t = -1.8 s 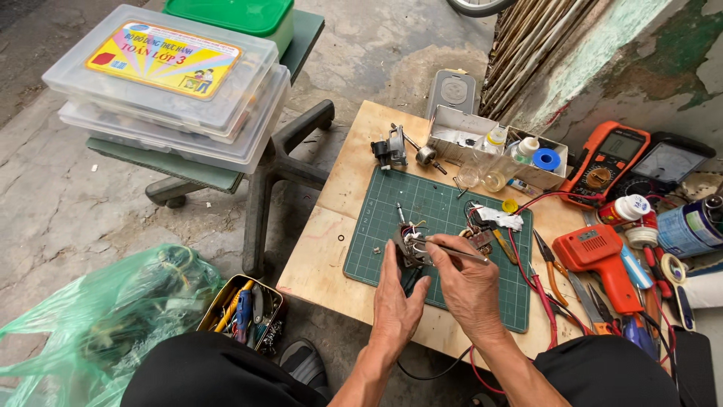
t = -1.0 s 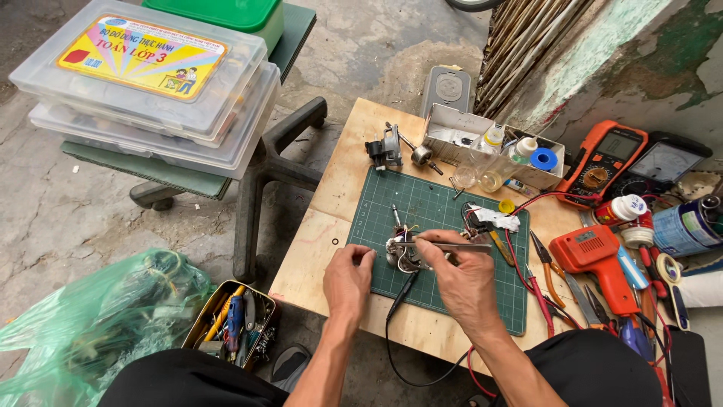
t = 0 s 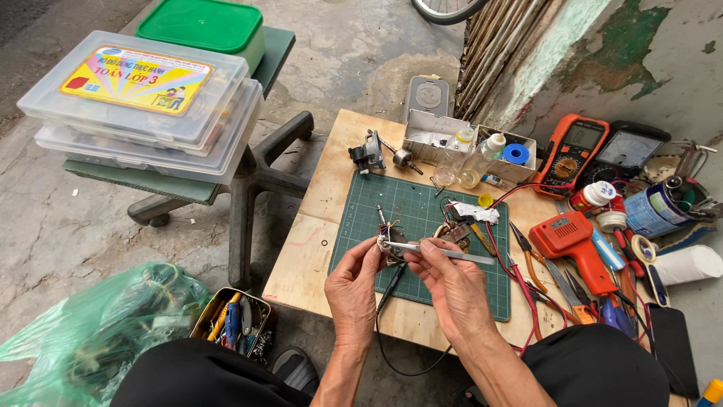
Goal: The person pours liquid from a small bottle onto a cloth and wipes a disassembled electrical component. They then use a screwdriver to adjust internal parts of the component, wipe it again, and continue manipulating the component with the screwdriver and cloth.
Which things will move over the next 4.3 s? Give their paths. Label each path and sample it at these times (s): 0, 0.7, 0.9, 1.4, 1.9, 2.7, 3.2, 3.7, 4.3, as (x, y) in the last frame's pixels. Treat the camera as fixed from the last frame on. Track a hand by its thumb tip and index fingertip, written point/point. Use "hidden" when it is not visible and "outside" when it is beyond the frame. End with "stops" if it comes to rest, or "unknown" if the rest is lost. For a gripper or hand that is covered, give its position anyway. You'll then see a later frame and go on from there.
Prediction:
metal tweezers: (443, 252) (459, 243) (443, 244) (403, 256) (412, 251) (397, 281) (402, 266) (482, 255) (461, 236)
round metal motor housing: (393, 244) (390, 243) (380, 244) (375, 249) (375, 250) (381, 250) (377, 249) (377, 241) (378, 243)
small dirty tissue wad: (383, 242) (404, 246) (396, 247) (374, 251) (377, 252) (381, 259) (380, 253) (431, 236) (404, 238)
left hand: (377, 247)/(381, 239) (407, 263)/(374, 223) (403, 262)/(369, 230) (383, 268)/(367, 234) (383, 269)/(367, 234) (382, 268)/(362, 236) (382, 269)/(365, 235) (368, 249)/(338, 224) (386, 271)/(375, 243)
right hand: (423, 247)/(425, 241) (435, 236)/(436, 235) (420, 238)/(421, 236) (387, 255)/(384, 251) (390, 250)/(389, 249) (381, 279)/(378, 268) (387, 264)/(384, 256) (457, 249)/(457, 242) (451, 231)/(448, 231)

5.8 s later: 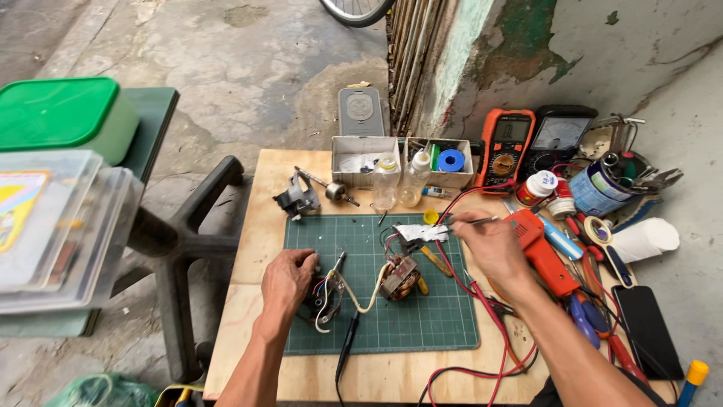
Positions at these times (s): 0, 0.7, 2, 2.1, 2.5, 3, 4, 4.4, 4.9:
metal tweezers: (474, 222) (475, 234) (521, 251) (521, 254) (473, 256) (480, 250) (452, 262) (499, 283) (435, 298)
larger crumpled white tissue: (423, 233) (434, 240) (441, 270) (440, 279) (439, 291) (436, 280) (444, 272) (441, 305) (441, 305)
small white tissue piece: hidden hidden hidden hidden hidden hidden (393, 300) (365, 305) (367, 315)
left hand: (315, 257)/(313, 252) (424, 253)/(433, 217) (455, 278)/(443, 261) (443, 272)/(444, 264) (436, 283)/(444, 277) (440, 300)/(435, 287) (393, 294)/(398, 291) (364, 311)/(358, 299) (363, 310)/(367, 310)
right hand: (454, 226)/(454, 218) (453, 237)/(449, 230) (494, 246)/(493, 242) (491, 248)/(490, 245) (468, 267)/(449, 284) (457, 258)/(454, 256) (444, 270)/(451, 279) (481, 257)/(461, 272) (423, 303)/(419, 293)

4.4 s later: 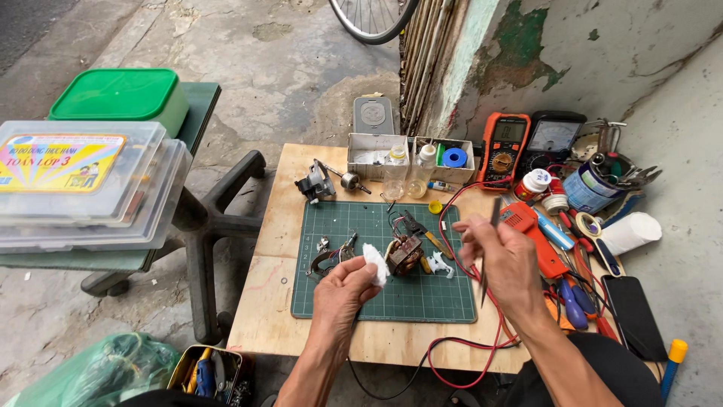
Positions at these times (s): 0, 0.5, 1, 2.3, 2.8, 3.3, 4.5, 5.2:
metal tweezers: (490, 243) (436, 253) (433, 255) (433, 263) (408, 269) (400, 283) (396, 297) (369, 284)
small white tissue piece: (375, 263) (377, 268) (378, 275) (380, 272) (359, 262) (368, 263) (372, 279) (347, 266)
left hand: (374, 266)/(369, 260) (374, 265)/(377, 269) (375, 267)/(379, 274) (389, 275)/(391, 269) (366, 261)/(373, 270) (382, 270)/(380, 261) (379, 271)/(377, 285) (342, 260)/(348, 267)
right hand: (475, 220)/(458, 236) (425, 256)/(422, 250) (416, 258)/(416, 252) (426, 253)/(430, 258) (400, 304)/(414, 303) (403, 296)/(399, 282) (397, 305)/(396, 300) (372, 291)/(371, 276)

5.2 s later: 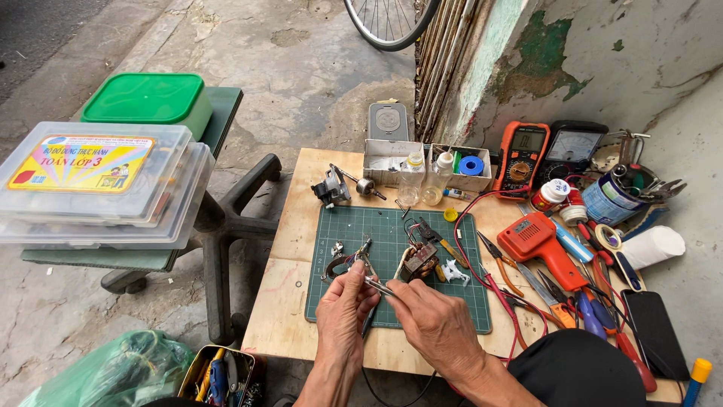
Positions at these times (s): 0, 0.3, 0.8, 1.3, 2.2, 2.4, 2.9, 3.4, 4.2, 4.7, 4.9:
metal tweezers: (386, 291) (381, 286) (412, 259) (421, 259) (463, 177) (466, 178) (472, 193) (473, 191) (468, 170) (446, 172) (424, 195)
round metal motor housing: (342, 267) (342, 267) (342, 267) (348, 273) (358, 248) (361, 243) stops
small white tissue piece: (365, 271) (360, 274) (389, 244) (393, 247) (444, 162) (445, 164) hidden hidden (446, 153) (427, 159) (405, 185)
clear bottle with yellow neck: (411, 180) (411, 180) (411, 180) (411, 180) (410, 178) (411, 174) (428, 169) (431, 179) (415, 171) (415, 178) (415, 178)
left hand: (360, 266)/(365, 273) (324, 262)/(364, 267) (315, 292)/(296, 264) (367, 294)/(332, 259) (419, 190)/(403, 167) (418, 189)/(405, 163) (417, 188)/(440, 158) (419, 196)/(437, 162) (425, 180)/(406, 161) (390, 169)/(354, 156) (300, 235)/(293, 233)
right hand: (389, 297)/(389, 282) (387, 297)/(387, 283) (413, 269)/(415, 273) (424, 262)/(427, 269) (463, 182)/(469, 188) (468, 184)/(475, 190) (470, 195)/(476, 204) (473, 191)/(479, 201) (468, 172)/(471, 180) (452, 182)/(458, 189) (433, 203)/(446, 214)

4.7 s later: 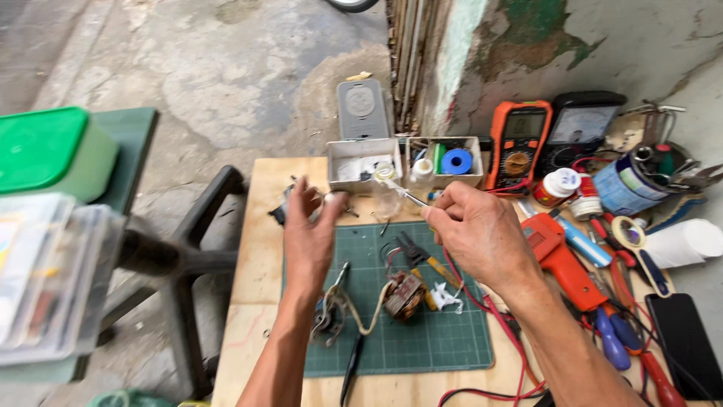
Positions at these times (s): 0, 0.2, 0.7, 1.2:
metal tweezers: (416, 201) (388, 240) (385, 347) (374, 377)
round metal motor housing: (328, 317) (328, 317) (307, 327) outside
small white tissue piece: (390, 185) (362, 229) (358, 334) (338, 358)
left hand: (348, 196)/(305, 179) (248, 294)/(243, 285) (282, 302)/(341, 315) (312, 379)/(246, 341)
right hand: (425, 214)/(433, 221) (401, 249)/(418, 264) (395, 359)/(413, 373) (378, 394)/(390, 397)

